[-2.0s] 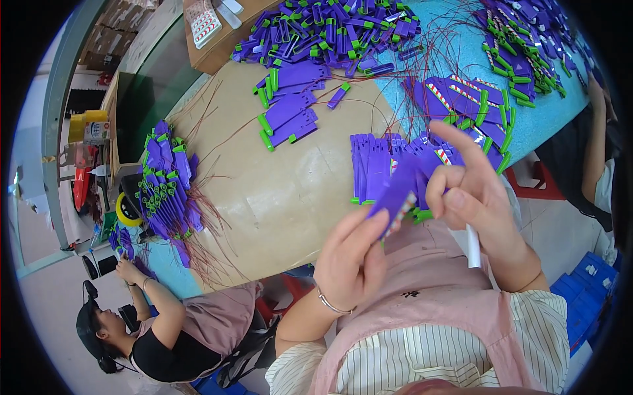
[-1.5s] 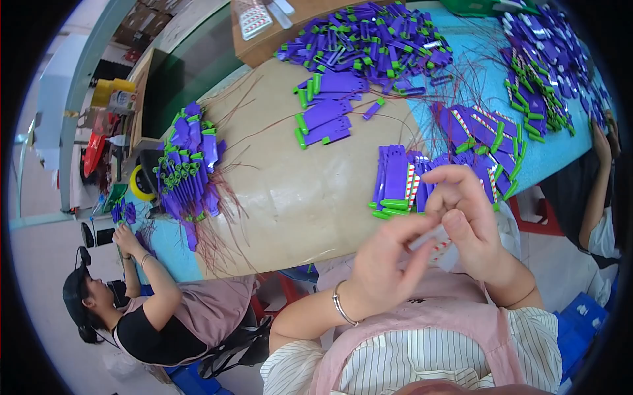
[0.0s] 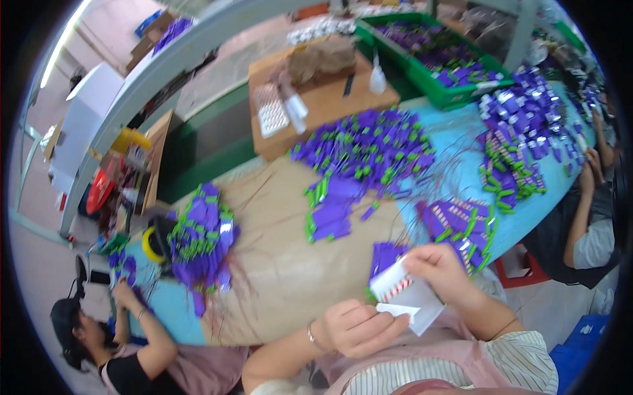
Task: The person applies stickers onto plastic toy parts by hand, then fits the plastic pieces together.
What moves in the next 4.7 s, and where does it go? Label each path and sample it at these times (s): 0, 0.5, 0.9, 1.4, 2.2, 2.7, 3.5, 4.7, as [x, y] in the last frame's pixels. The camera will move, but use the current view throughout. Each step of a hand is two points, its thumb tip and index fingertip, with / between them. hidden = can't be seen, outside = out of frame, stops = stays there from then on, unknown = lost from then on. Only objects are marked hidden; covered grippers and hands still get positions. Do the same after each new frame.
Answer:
white sticker backing sheet: [408, 294] [447, 304] [434, 323] [444, 330] [439, 333] [447, 330] [463, 322] [428, 327]
red and white striped sticker: [398, 310] [400, 306] [401, 303] [403, 299] [401, 295] [408, 298] [414, 289] [394, 259]
purple toy wing: [331, 214] [324, 217] [392, 289] [408, 301] [411, 300] [408, 297] [400, 283] [386, 255]
left hand: [383, 312]/[397, 304] [319, 224]/[303, 192] [375, 295]/[366, 276] [395, 297]/[388, 288] [394, 302]/[385, 287] [389, 310]/[384, 301] [397, 313]/[400, 288] [400, 306]/[402, 296]
right hand: [404, 267]/[398, 269] [425, 268]/[402, 275] [407, 288]/[407, 300] [418, 293]/[429, 309] [417, 303]/[422, 316] [433, 298]/[424, 285] [447, 285]/[439, 248] [416, 303]/[416, 301]

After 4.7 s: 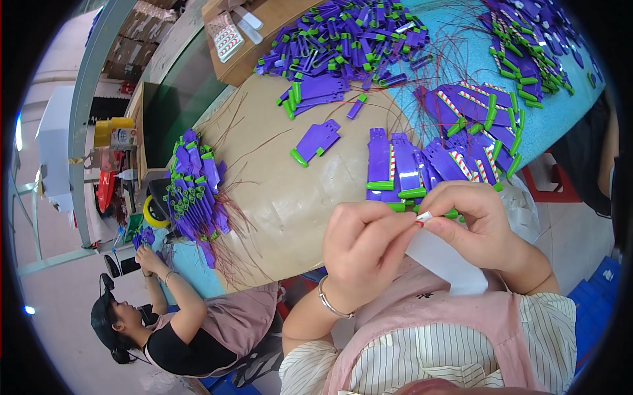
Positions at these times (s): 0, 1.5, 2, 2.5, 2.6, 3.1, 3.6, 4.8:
white sticker backing sheet: [445, 259] [461, 266] [459, 268] [460, 271] [466, 274] [449, 277] [494, 265] hidden
purple toy wing: [315, 142] [421, 226] [424, 225] [426, 217] [410, 222] [418, 223] [438, 214] hidden
red and white striped sticker: [420, 221] [405, 230] [406, 219] [410, 219] [413, 221] [423, 241] [444, 230] hidden
small purple clip with green tip: hidden [335, 146] [335, 146] [335, 146] [335, 146] [335, 146] [335, 146] [359, 113]
left hand: [407, 228]/[406, 215] [399, 228]/[390, 214] [401, 233]/[388, 212] [394, 239]/[391, 222] [391, 237]/[382, 226] [413, 248]/[406, 219] [425, 254]/[414, 216] [358, 122]/[353, 113]
right hand: [427, 223]/[427, 221] [428, 209]/[423, 228] [428, 218]/[421, 227] [448, 219]/[431, 208] [448, 220]/[429, 203] [438, 237]/[439, 221] [477, 204]/[456, 160] [508, 199]/[503, 194]

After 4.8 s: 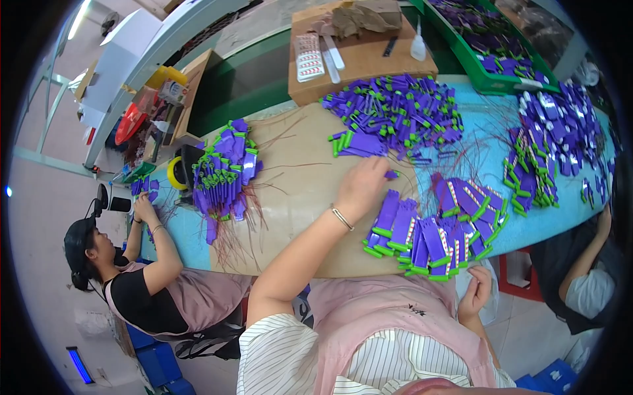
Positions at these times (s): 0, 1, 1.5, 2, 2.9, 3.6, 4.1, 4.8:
stack of purple toy wings: [358, 144] [358, 144] [360, 152] [342, 138] [267, 136] stops
bunch of purple clips: hidden hidden hidden hidden [350, 111] [368, 166] [359, 170] [359, 170]
left hand: [384, 180]/[384, 172] [367, 130]/[369, 112] [351, 165]/[356, 146] [335, 147]/[337, 136] [360, 165]/[364, 149] [377, 186]/[380, 165] [368, 111]/[361, 94] [372, 113]/[372, 100]
right hand: [474, 277]/[470, 272] [488, 248]/[491, 240] [488, 247]/[491, 241] [498, 239]/[503, 231] [376, 248]/[364, 218] [402, 252]/[394, 232] [402, 243]/[391, 232] [431, 200]/[438, 196]

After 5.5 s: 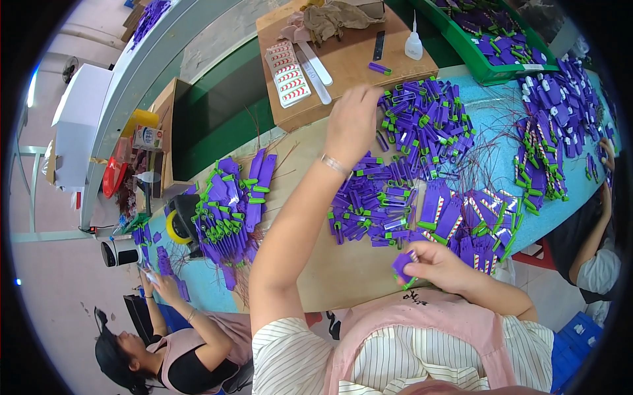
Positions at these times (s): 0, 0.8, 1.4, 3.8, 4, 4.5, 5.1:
purple toy wing: [405, 267] [407, 268] [401, 311] [374, 299] [337, 285] stops
small purple clip with green tip: hidden [385, 259] [397, 309] hidden hidden hidden hidden
small purple clip with green tip: hidden hidden [361, 275] [361, 275] [361, 275] [371, 270] [386, 277]
purple toy wing: hidden [425, 240] [425, 240] [425, 240] [424, 234] [410, 281] [405, 286]
thin red wire: hidden hidden hidden [358, 339] [342, 324] [308, 289] [308, 289]
left hand: [372, 108]/[378, 97] [383, 265]/[380, 240] [400, 311]/[394, 305] [357, 289]/[359, 285] [328, 268]/[332, 260] [361, 277]/[359, 271] [382, 292]/[380, 266]
right hand: [403, 269]/[395, 263] [409, 264]/[402, 276] [400, 323]/[392, 283] [394, 300]/[400, 291] [432, 243]/[431, 223] [416, 280]/[409, 285] [409, 286]/[399, 293]

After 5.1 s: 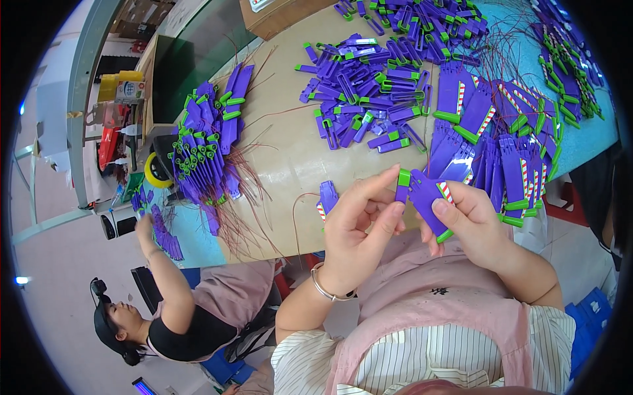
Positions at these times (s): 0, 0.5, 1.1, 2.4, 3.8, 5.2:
small purple clip with green tip: [403, 186] [401, 215] hidden hidden hidden hidden
purple toy wing: [431, 203] [413, 219] [405, 214] [435, 220] hidden [363, 195]
purple toy wing: hidden hidden hidden hidden [464, 199] [445, 237]
small purple clip with green tip: hidden hidden hidden [400, 145] [417, 176] hidden
thin red wire: hidden hidden hidden [394, 304] hidden [373, 257]
left hand: [398, 209]/[391, 168] [400, 227]/[397, 204] [300, 102]/[293, 93] [417, 223]/[429, 196] [412, 186]/[398, 143] [385, 141]/[397, 127]
right hand: [438, 199]/[424, 215] [417, 227]/[413, 208] [406, 223]/[398, 195] [425, 233]/[430, 224] [460, 200]/[446, 205] [435, 252]/[435, 230]

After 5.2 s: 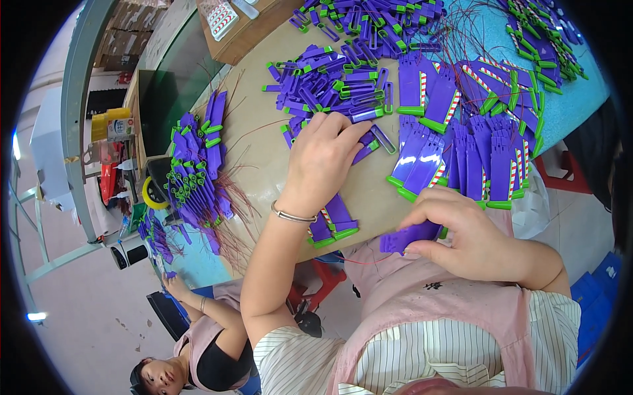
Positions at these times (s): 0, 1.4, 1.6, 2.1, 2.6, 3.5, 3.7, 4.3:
purple toy wing: [410, 237] [430, 232] [373, 214] [352, 194] stops
purple toy wing: hidden hidden [507, 149] [501, 168] [453, 211] [456, 219] [448, 230] [411, 250]
small purple clip with green tip: [366, 151] [366, 151] [366, 151] [363, 160] [420, 191] [428, 198] [438, 206] [409, 248]
left hand: [355, 146]/[365, 131] [398, 219]/[396, 209] [354, 189]/[352, 184] [366, 171]/[357, 167] [416, 205]/[403, 158] [415, 220]/[421, 182] [417, 227]/[425, 190] [417, 250]/[413, 237]
right hand: [413, 251]/[411, 228] [419, 240]/[429, 226] [464, 212]/[475, 177] [491, 179]/[509, 113] [444, 216]/[443, 129] [447, 220]/[443, 136] [440, 229]/[435, 144] [421, 260]/[390, 197]

